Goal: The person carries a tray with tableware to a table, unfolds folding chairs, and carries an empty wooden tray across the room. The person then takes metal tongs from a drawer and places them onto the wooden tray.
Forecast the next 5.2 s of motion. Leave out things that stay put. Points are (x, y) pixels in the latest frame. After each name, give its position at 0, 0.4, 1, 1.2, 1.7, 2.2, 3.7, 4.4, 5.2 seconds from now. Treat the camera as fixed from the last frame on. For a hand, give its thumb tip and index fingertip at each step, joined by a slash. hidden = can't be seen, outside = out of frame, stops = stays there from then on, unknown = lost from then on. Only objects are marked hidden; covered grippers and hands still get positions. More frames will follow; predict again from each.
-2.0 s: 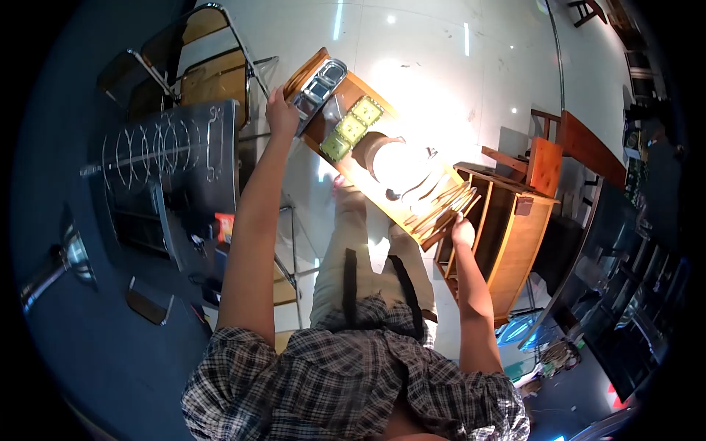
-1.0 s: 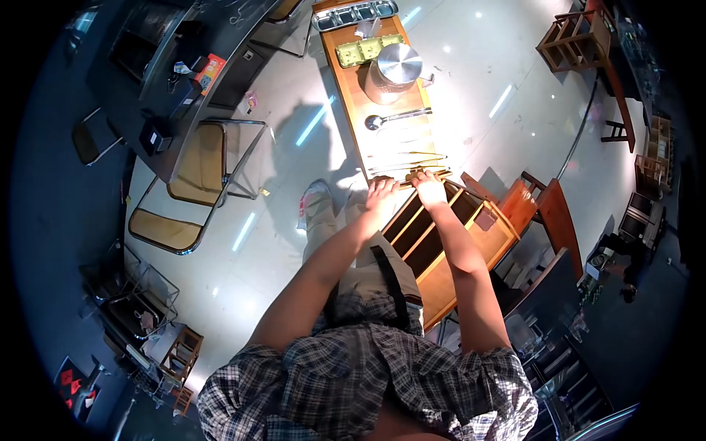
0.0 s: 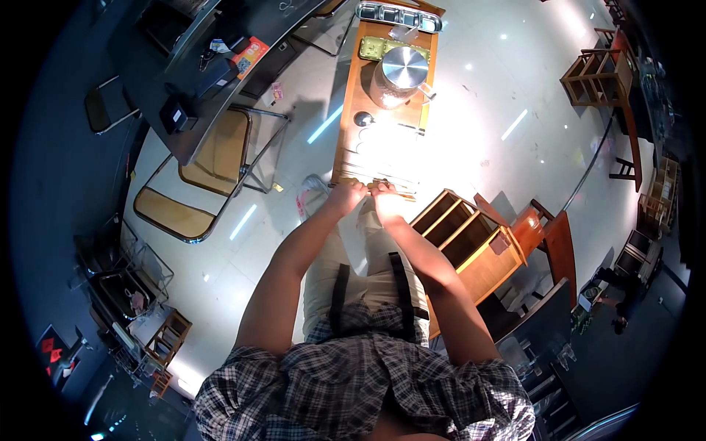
wooden serving cart with tableware: (386, 97) (403, 103) (410, 109) (409, 108) (388, 107) (391, 112) (396, 107) stops
amber folding chair: (204, 173) (204, 173) (204, 173) (204, 173) (204, 173) (204, 173) (204, 173) (244, 188) (275, 154)
left hand: (360, 195)/(362, 192) (346, 192)/(349, 189) (315, 188)/(322, 184) (317, 188)/(322, 186) (312, 192)/(316, 183) (324, 206)/(318, 208) (294, 205)/(285, 189) (268, 213)/(261, 188) (267, 192)/(277, 183)
right hand: (379, 197)/(375, 191) (364, 197)/(361, 193) (329, 198)/(330, 189) (330, 197)/(330, 191) (321, 199)/(322, 197) (485, 104)/(485, 97) (396, 175)/(394, 170) (304, 198)/(302, 165) (321, 217)/(327, 194)

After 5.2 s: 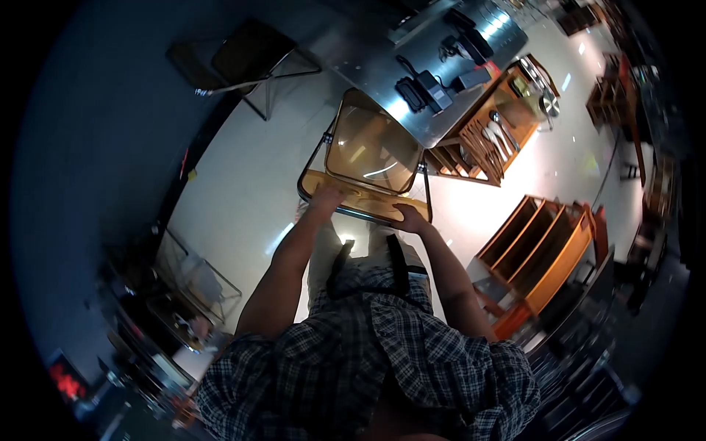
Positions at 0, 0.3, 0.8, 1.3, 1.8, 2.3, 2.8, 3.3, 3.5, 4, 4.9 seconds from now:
amber folding chair: (370, 160) (331, 151) (313, 135) (311, 125) (320, 130) (308, 136) (333, 151) (338, 150) (334, 144) (336, 143) (628, 101)
amber folding chair: (237, 61) (237, 61) (237, 61) (237, 61) (237, 61) (237, 61) (262, 87) (271, 88) (272, 86) (272, 82) (251, 46)
left hand: (336, 202)/(345, 194) (316, 202)/(329, 190) (291, 159)/(307, 155) (277, 148)/(294, 147) (292, 158)/(312, 153) (274, 136)/(283, 123) (260, 145)/(271, 134) (284, 151)/(291, 143) (284, 148)/(293, 142) (274, 144)/(287, 132) (347, 157)/(356, 153)
right hand: (391, 226)/(393, 205) (386, 218)/(383, 202) (354, 203)/(355, 188) (333, 199)/(335, 185) (351, 203)/(354, 190) (328, 195)/(336, 175) (323, 187)/(329, 174) (334, 198)/(339, 184) (332, 197)/(337, 182) (326, 185)/(331, 171) (372, 203)/(381, 190)

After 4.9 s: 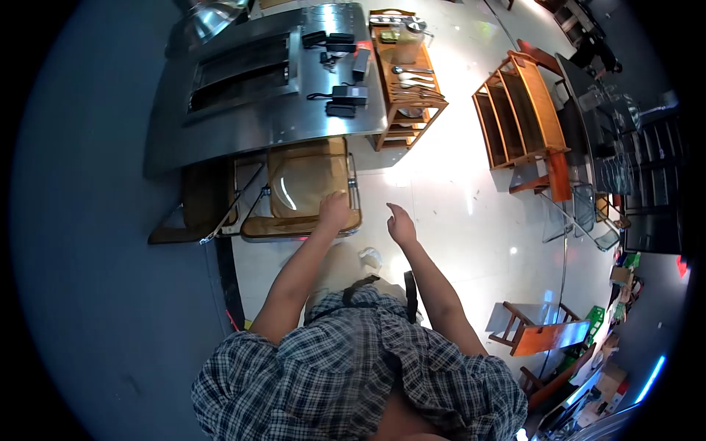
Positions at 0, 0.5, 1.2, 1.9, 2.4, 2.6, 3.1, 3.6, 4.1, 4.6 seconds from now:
amber folding chair: hidden hidden outside outside outside outside outside (407, 6) (487, 98) (508, 118)
left hand: (344, 208)/(346, 199) (358, 186)/(365, 175) (369, 180)/(367, 168) (407, 145)/(410, 135) (386, 128)/(375, 115) (375, 131)/(360, 121) (382, 125)/(359, 131) (398, 69)/(379, 96) (447, 112)/(431, 114) (448, 147)/(433, 147)
right hand: (394, 219)/(389, 204) (406, 192)/(404, 181) (449, 148)/(444, 138) (437, 137)/(432, 126) (456, 119)/(449, 110) (451, 105)/(441, 95) (390, 61)/(373, 61) (348, 60)/(337, 72) (403, 42)/(394, 50) (417, 65)/(408, 73)

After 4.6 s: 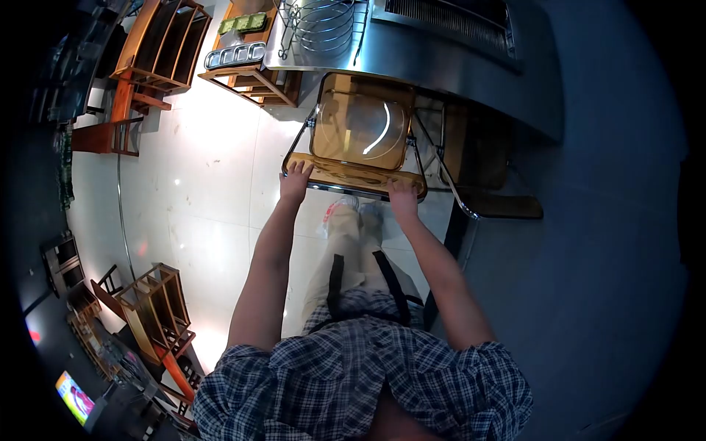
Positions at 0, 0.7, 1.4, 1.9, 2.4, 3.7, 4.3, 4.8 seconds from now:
amber folding chair: (359, 135) (273, 142) (273, 142) (273, 142) (273, 142) hidden hidden hidden
amber folding chair: (481, 160) (446, 154) (395, 148) (359, 189) (332, 391) hidden hidden hidden
small brown wallet: hidden hidden hidden hidden hidden (232, 352) (232, 352) (210, 315)
left hand: (303, 179)/(311, 164) (405, 217)/(416, 198) (362, 210)/(369, 193) (301, 232)/(306, 216) (237, 371)/(235, 367) (228, 384)/(226, 381) (239, 389)/(235, 387) (206, 336)/(203, 325)
right hand: (396, 193)/(392, 180) (473, 210)/(476, 195) (419, 204)/(420, 195) (375, 238)/(378, 218) (289, 371)/(289, 363) (267, 383)/(265, 378) (269, 381)/(261, 376) (221, 310)/(222, 304)

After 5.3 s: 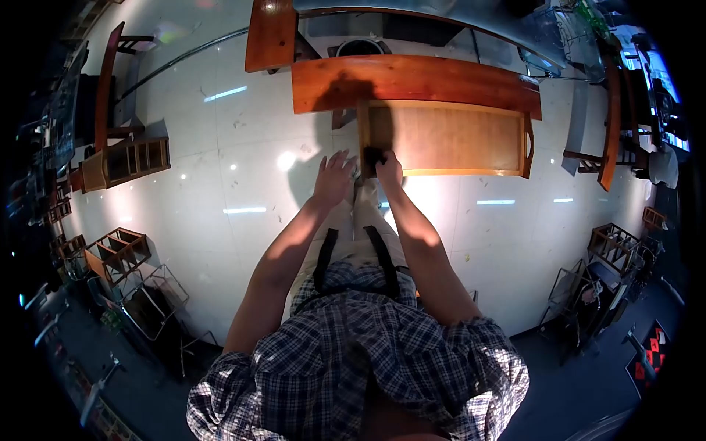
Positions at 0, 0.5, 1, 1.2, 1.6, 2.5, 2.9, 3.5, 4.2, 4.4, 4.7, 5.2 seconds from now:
small brown wallet: (374, 161) (327, 155) (336, 95) (331, 60) (238, 21) stops
empty wooden serving cart: (447, 139) (447, 139) (447, 139) (447, 139) (447, 139) (356, 142) (325, 138) (255, 202) (208, 221) (197, 237) (191, 242) (174, 277)
left hand: (345, 177)/(355, 156) (318, 162)/(316, 148) (316, 99)/(307, 81) (313, 61)/(312, 44) (317, 73)/(312, 53) (279, 168)/(271, 151) (248, 168)/(246, 157) (182, 231)/(181, 220) (163, 249)/(162, 245) (159, 263)/(157, 260) (152, 263)/(145, 257) (151, 305)/(152, 305)
right hand: (378, 161)/(385, 154) (329, 157)/(328, 143) (341, 89)/(354, 78) (333, 50)/(344, 39) (358, 77)/(373, 59) (355, 183)/(357, 164) (330, 192)/(331, 178) (349, 217)/(355, 202) (284, 192)/(300, 182) (262, 211)/(278, 202) (254, 213)/(270, 206) (205, 226)/(214, 225)

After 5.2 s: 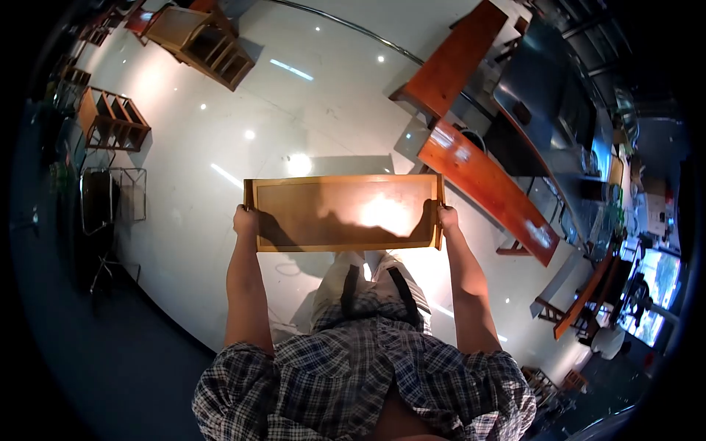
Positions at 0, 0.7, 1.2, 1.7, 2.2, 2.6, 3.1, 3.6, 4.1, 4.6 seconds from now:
empty wooden serving cart: (344, 213) (253, 209) (273, 200) (264, 218) (278, 201) (286, 204) (273, 210) (269, 203) (292, 202) (286, 213)
left hand: (250, 208)/(245, 207) (184, 232)/(176, 227) (195, 216)/(192, 216) (192, 233)/(194, 235) (197, 210)/(197, 212) (197, 208)/(197, 211) (191, 221)/(192, 223) (189, 212)/(190, 215) (203, 208)/(203, 212) (206, 226)/(203, 224)
right hand: (438, 206)/(438, 210) (385, 142)/(385, 146) (401, 132)/(402, 144) (386, 140)/(389, 153) (420, 129)/(418, 142) (427, 143)/(427, 153) (412, 146)/(413, 153) (416, 141)/(416, 148) (432, 154)/(432, 161) (422, 158)/(426, 158)

